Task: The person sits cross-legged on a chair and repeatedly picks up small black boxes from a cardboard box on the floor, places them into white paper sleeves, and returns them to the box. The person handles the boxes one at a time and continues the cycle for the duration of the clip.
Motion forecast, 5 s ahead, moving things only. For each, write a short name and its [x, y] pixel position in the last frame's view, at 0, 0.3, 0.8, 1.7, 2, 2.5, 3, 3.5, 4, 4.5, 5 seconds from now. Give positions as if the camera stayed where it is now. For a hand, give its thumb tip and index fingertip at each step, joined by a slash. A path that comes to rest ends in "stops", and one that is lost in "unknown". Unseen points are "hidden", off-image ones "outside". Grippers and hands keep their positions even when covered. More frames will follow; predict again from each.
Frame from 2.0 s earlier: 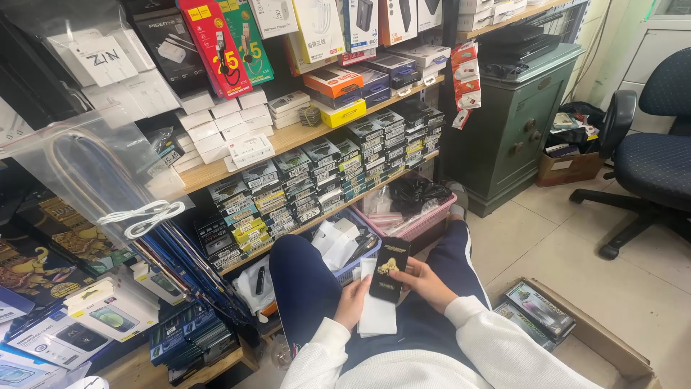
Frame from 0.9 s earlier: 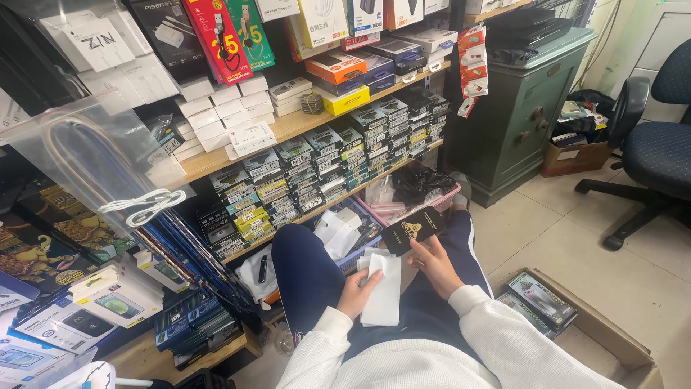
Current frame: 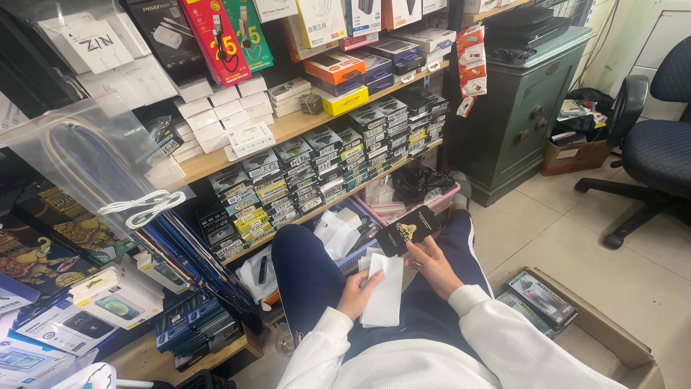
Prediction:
black screen protector with gold logo: [408, 231] [407, 231] [401, 235] [394, 247] [390, 250] hidden hidden hidden hidden hidden hidden
white paper sleeve: [383, 290] [384, 292] [383, 290] [383, 292] [383, 289] [391, 287] [529, 250] [554, 373] [549, 372] hidden hidden
right hand: [407, 244]/[409, 242] [407, 244]/[406, 241] [404, 247]/[422, 256] [399, 256]/[403, 225] [392, 265]/[389, 242] [404, 265]/[400, 256] [538, 263]/[538, 266] [574, 372]/[564, 354] [541, 373]/[550, 385] [479, 232]/[471, 232] [400, 258]/[398, 248]

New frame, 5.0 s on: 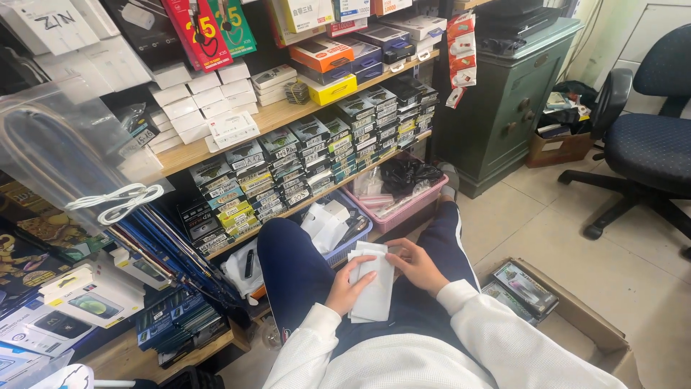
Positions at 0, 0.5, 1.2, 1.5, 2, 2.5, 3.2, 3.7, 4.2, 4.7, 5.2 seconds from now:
black screen protector with gold logo: hidden hidden hidden [402, 241] [401, 234] [418, 224] [387, 247] [383, 246] [385, 244] [386, 247] [389, 248]
white paper sleeve: [374, 285] [374, 268] [378, 274] [379, 273] [376, 270] [373, 267] [372, 283] stops
stack of white paper sleeves: [369, 283] [367, 291] [367, 292] [367, 292] [367, 290] [365, 289] [366, 293] stops
left hand: [375, 276]/[375, 260] [377, 272]/[367, 256] [380, 274]/[378, 273] [379, 273]/[376, 275] [373, 270]/[373, 264] [368, 268]/[371, 264] [369, 268]/[373, 266] [365, 266]/[370, 265] [364, 264]/[367, 263] [366, 267]/[370, 262] [367, 268]/[373, 265]
right hand: [385, 255]/[383, 245] [398, 243]/[394, 239] [394, 242]/[391, 249] [413, 232]/[406, 238] [397, 244]/[399, 248] [428, 224]/[428, 228] [397, 243]/[394, 244] [393, 249]/[393, 220] [383, 261]/[368, 249] [383, 258]/[376, 232] [386, 254]/[377, 234]

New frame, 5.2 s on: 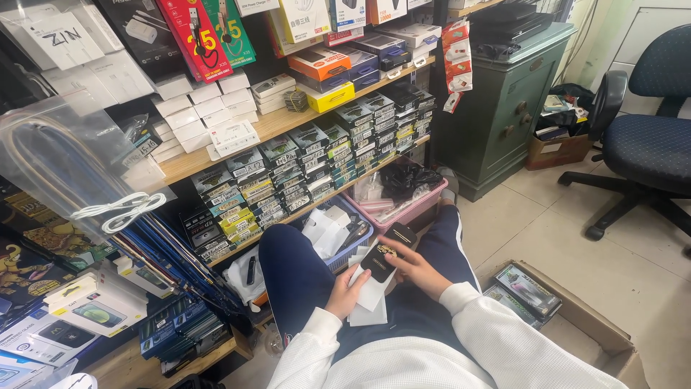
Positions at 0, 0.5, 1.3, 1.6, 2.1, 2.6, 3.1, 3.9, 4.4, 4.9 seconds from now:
black screen protector with gold logo: [389, 252] [388, 251] [386, 251] [387, 249] [385, 250] [384, 250] [379, 246] [385, 252] [374, 243] [379, 247]
right hand: [386, 257]/[377, 238] [379, 282]/[361, 262] [381, 274]/[368, 251] [382, 268]/[368, 255] [385, 263]/[377, 238] [387, 258]/[383, 231] [381, 274]/[366, 257] [392, 252]/[401, 220] [381, 278]/[366, 270] [389, 255]/[386, 232]

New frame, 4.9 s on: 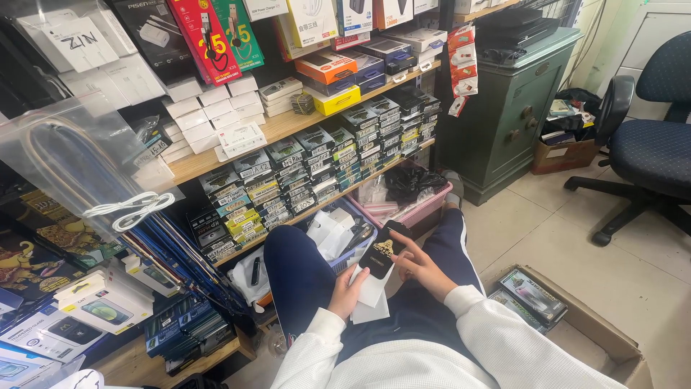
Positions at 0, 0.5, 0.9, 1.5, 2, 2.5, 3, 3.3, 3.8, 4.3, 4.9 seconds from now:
right hand: [393, 257]/[390, 234] [385, 271]/[375, 252] [385, 273]/[373, 267] [397, 252]/[403, 226] [383, 275]/[372, 259] [391, 259]/[394, 231] [381, 280]/[368, 260] [391, 254]/[395, 228] [382, 283]/[369, 268] [397, 252]/[408, 224] [393, 251]/[394, 258]

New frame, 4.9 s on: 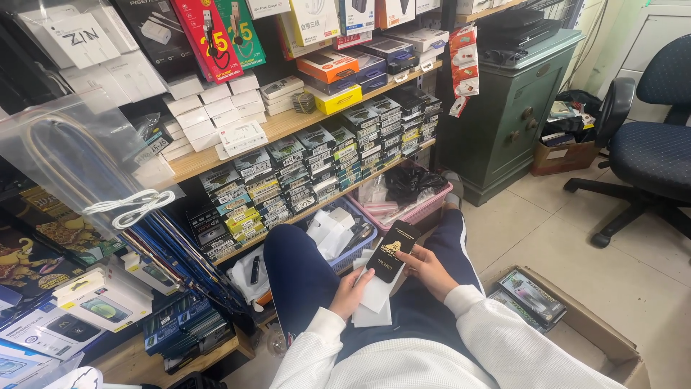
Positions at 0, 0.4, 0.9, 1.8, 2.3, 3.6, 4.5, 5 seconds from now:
black screen protector with gold logo: [393, 251] [387, 260] [409, 234] [407, 232] [406, 234] [400, 243] [396, 245] [393, 248]
right hand: [393, 250]/[395, 257] [393, 261]/[395, 267] [411, 241]/[411, 238] [408, 240]/[411, 244] [406, 241]/[413, 247] [405, 246]/[401, 246] [393, 259]/[399, 242] [391, 265]/[394, 232]

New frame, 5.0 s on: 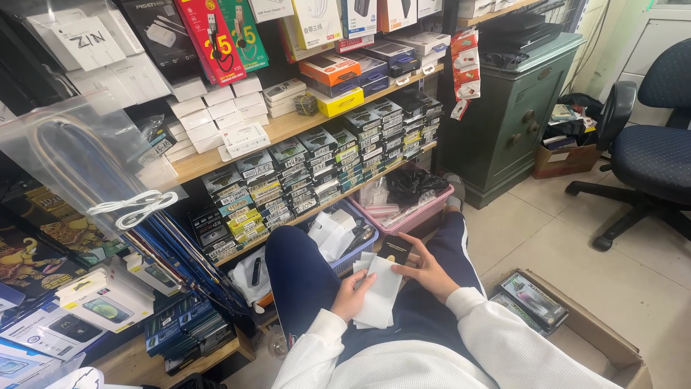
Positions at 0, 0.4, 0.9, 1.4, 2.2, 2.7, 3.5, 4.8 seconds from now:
white paper sleeve: [379, 292] [383, 281] [386, 279] [449, 235] [541, 370] [540, 371] hidden hidden
white paper sleeve: hidden hidden hidden hidden hidden hidden [377, 295] [384, 273]
right hand: [393, 268]/[396, 235] [397, 261]/[400, 236] [396, 263]/[394, 248] [467, 232]/[473, 224] [552, 367]/[551, 346] [530, 366]/[537, 368] [439, 234]/[432, 233] [406, 250]/[401, 243]

